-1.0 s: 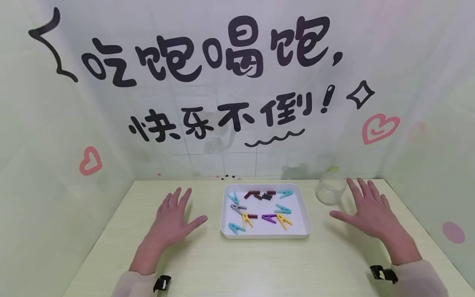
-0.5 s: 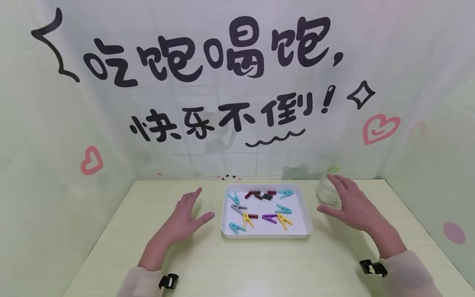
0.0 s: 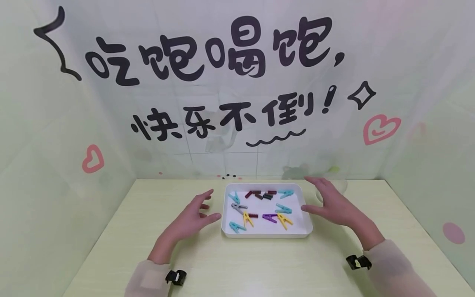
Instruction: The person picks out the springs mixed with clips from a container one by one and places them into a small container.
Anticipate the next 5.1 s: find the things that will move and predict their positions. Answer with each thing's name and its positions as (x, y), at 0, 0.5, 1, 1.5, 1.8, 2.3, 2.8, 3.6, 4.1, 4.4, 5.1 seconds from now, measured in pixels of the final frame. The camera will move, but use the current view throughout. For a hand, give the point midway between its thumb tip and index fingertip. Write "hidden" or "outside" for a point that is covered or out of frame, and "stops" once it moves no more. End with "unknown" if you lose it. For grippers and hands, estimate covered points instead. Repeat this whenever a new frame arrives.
dark red spring: (253, 215) (253, 215) (253, 215) (253, 215) (253, 215) (253, 215) (252, 215) (266, 199) (283, 189) (297, 182) (326, 173)
left hand: (210, 202) (216, 204) (218, 206) stops
right hand: (296, 192) (279, 198) (263, 204) (251, 209) (247, 213) (245, 216) (245, 216) (259, 202) (277, 191) (290, 185) (318, 177)

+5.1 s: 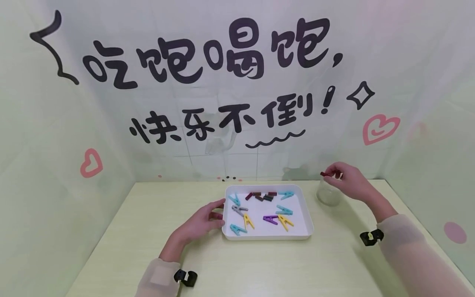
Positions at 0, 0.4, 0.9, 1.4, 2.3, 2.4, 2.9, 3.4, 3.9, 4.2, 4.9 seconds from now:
dark red spring: (326, 174) (332, 174) (320, 193) stops
right hand: (318, 178) (325, 178) (324, 173) (317, 171) (289, 178) (285, 180) (274, 191) (267, 196) (268, 199) (268, 199) (274, 192)

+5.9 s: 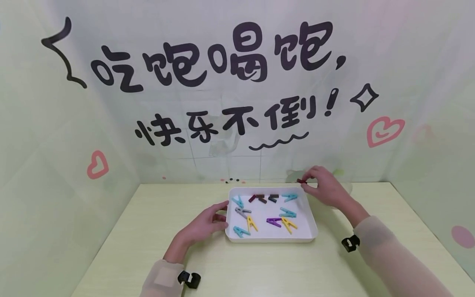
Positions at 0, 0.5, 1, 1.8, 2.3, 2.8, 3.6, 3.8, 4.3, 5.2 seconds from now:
dark red spring: (301, 181) (316, 177) (331, 177) (336, 186) (331, 195) hidden hidden hidden hidden hidden
right hand: (294, 184) (310, 180) (324, 180) (333, 184) (328, 175) (312, 177) (284, 186) (279, 188) (269, 197) (265, 201)

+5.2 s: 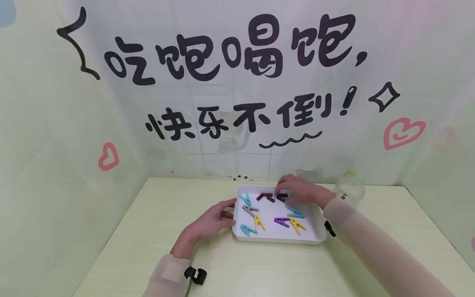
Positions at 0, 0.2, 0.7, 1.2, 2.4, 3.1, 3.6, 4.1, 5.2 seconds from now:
dark green spring: (281, 199) (281, 199) (282, 194) (287, 189) (316, 185) (337, 182) (350, 184) (354, 185) hidden
right hand: (273, 201) (274, 200) (275, 195) (280, 191) (309, 186) (330, 184) (343, 186) (346, 187) (347, 176)

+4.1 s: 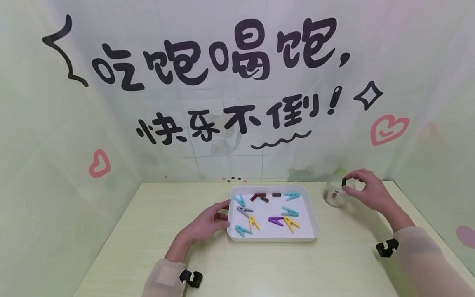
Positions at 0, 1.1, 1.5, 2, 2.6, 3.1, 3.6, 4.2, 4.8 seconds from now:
right hand: (337, 184) (336, 174) (326, 171) (304, 174) (283, 185) (276, 195) (271, 198) (271, 202) (274, 194)

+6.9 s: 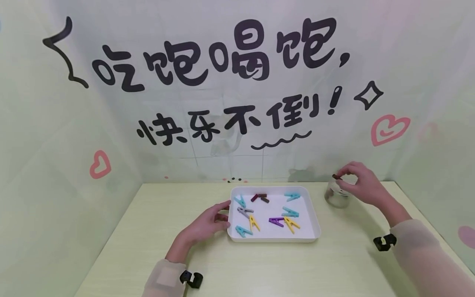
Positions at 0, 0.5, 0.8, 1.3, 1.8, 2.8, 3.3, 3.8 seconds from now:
brown spring: (336, 177) (343, 180) (341, 185) (337, 205) (337, 205) (337, 205) hidden hidden
right hand: (330, 180) (336, 183) (336, 182) (334, 173) (322, 174) (285, 180) (270, 188) (260, 196)

